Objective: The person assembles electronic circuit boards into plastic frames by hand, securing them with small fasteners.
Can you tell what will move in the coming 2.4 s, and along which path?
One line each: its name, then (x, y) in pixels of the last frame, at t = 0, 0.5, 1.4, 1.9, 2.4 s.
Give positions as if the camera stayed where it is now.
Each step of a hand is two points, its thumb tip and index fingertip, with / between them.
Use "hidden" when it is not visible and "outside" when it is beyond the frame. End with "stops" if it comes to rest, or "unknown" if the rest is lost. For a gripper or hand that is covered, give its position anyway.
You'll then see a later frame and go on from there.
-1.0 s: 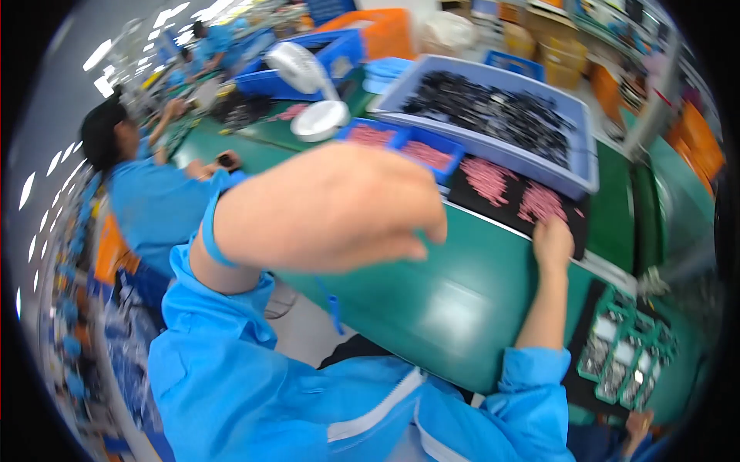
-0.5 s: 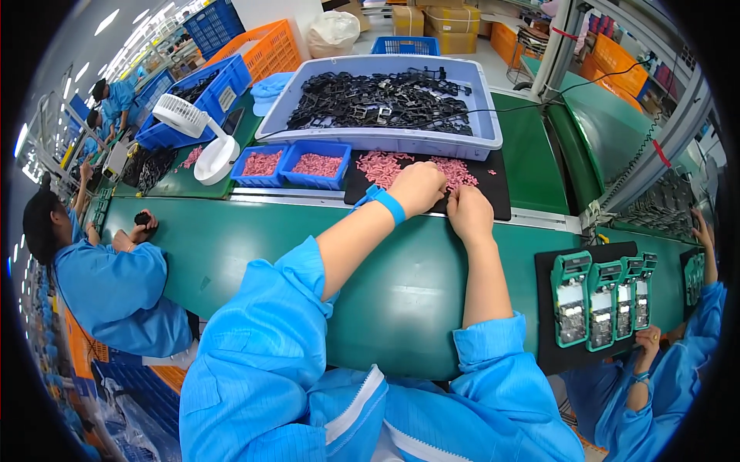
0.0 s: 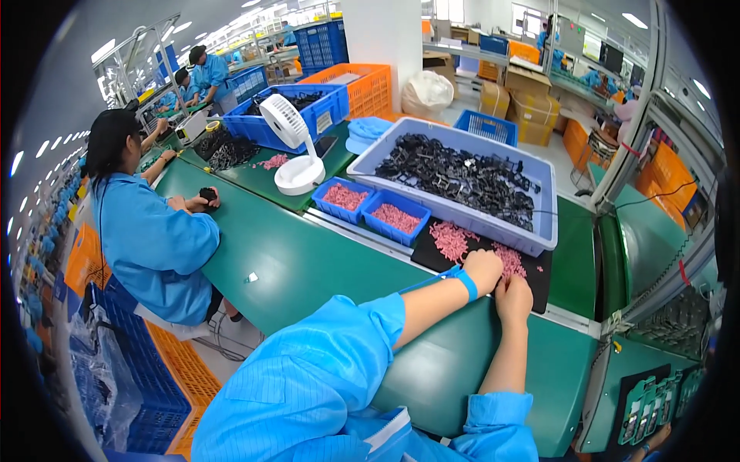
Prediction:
left hand: (488, 275)/(486, 269) (448, 304)/(449, 302) (446, 288)/(441, 288) (446, 288)/(442, 289) (456, 288)/(448, 287)
right hand: (501, 279)/(505, 284) (510, 273)/(512, 274) (456, 291)/(455, 295) (456, 289)/(455, 293) (469, 283)/(468, 288)

